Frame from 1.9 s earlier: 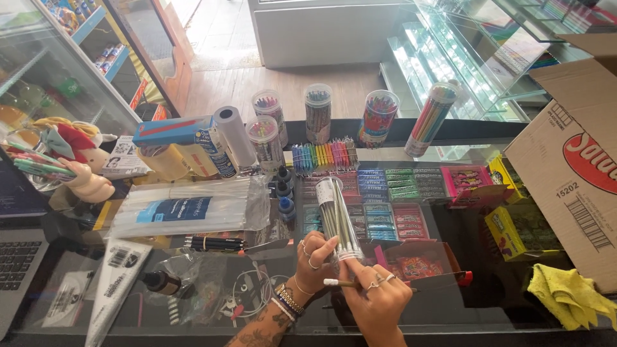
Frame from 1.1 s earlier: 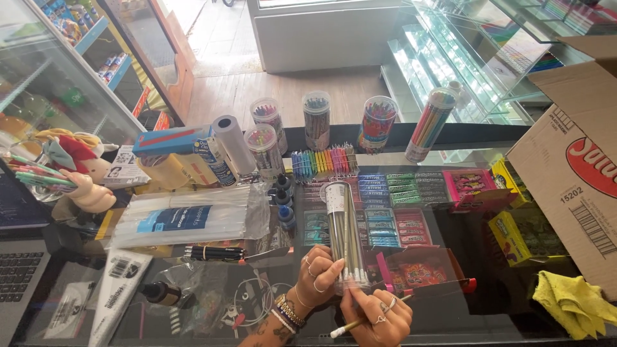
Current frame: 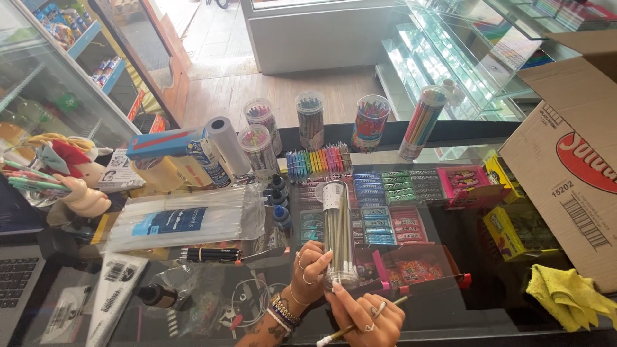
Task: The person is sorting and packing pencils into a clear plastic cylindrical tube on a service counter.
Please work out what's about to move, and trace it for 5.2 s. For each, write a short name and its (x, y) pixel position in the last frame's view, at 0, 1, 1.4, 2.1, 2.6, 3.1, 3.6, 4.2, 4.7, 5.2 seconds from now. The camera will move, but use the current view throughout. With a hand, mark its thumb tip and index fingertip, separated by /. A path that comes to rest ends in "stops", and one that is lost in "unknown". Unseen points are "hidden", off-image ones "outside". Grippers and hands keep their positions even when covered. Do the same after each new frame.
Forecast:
gold pencil with white eraser: (362, 321) (368, 316) (370, 300) (370, 283) (369, 289) (381, 323) (373, 307) (373, 307) (373, 312) (417, 339)
left hand: (335, 269)/(330, 257) (343, 276)/(327, 252) (344, 262)/(330, 248) (346, 268)/(333, 252) (345, 251)/(351, 233) (348, 248)/(344, 233) (337, 247)/(341, 230) (336, 244)/(341, 230) (339, 245)/(341, 230) (341, 242)/(337, 228)
right hand: (328, 295)/(338, 286) (340, 291)/(350, 287) (344, 279)/(354, 275) (342, 268)/(342, 251) (349, 285)/(368, 270) (354, 289)/(360, 288) (346, 280)/(352, 277) (348, 280)/(353, 278) (346, 282)/(350, 282) (365, 318)/(368, 309)

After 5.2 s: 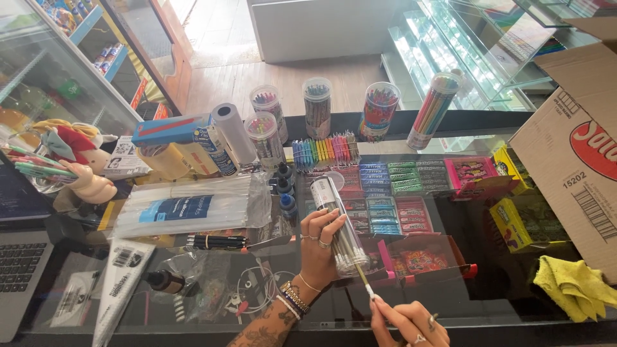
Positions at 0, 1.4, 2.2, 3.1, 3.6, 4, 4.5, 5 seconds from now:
clear plastic tube of metallic pencils: (338, 226) (339, 228) (338, 227) (337, 232) (363, 219) (366, 215) (360, 205) (397, 201)
gold pencil with white eraser: (359, 270) (418, 324) (395, 293) hidden hidden hidden hidden hidden
left hand: (347, 231)/(344, 217) (351, 234)/(334, 216) (348, 232)/(335, 211) (352, 238)/(331, 210) (368, 262)/(343, 198) (371, 269)/(354, 238) (361, 267)/(364, 229) (329, 220)/(348, 216)
right hand: (371, 307)/(375, 298) (440, 334)/(449, 341) (390, 296)/(389, 282) (336, 265)/(366, 225) (362, 228)/(363, 208) (383, 207)/(356, 189) (367, 203)/(352, 191) (394, 188)/(387, 189)

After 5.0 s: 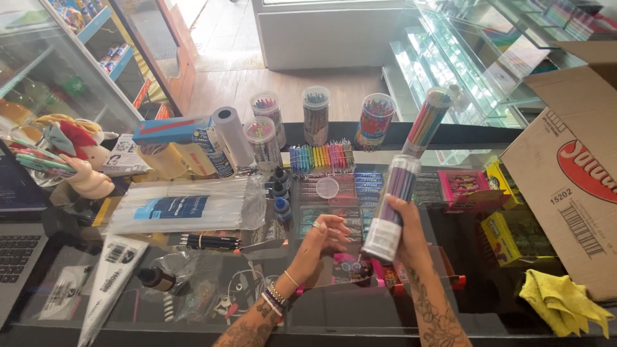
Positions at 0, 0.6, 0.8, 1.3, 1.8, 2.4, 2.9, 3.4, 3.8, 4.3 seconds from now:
clear plastic tube of metallic pencils: (391, 208) (410, 227) (414, 229) (403, 221) (400, 213) (378, 294) (305, 281) (440, 189) (438, 197) (430, 170)
round clear plastic lid: (328, 187) (330, 184) (347, 182) (421, 175) (402, 178) (377, 224) (301, 229) (464, 169) hidden hidden
left hand: (324, 224)/(343, 221) (350, 200)/(335, 180) (349, 196)/(337, 181) (428, 183)/(410, 168) (422, 184)/(413, 185) (359, 237)/(395, 210) (309, 259)/(295, 204) outside outside outside
right hand: (389, 195)/(382, 196) (418, 227)/(389, 195) (418, 239)/(394, 197) (388, 230)/(402, 194) (375, 226)/(400, 198) (383, 282)/(342, 262) (294, 277)/(300, 244) (423, 180)/(460, 172) (425, 193)/(445, 203) (417, 168)/(440, 175)

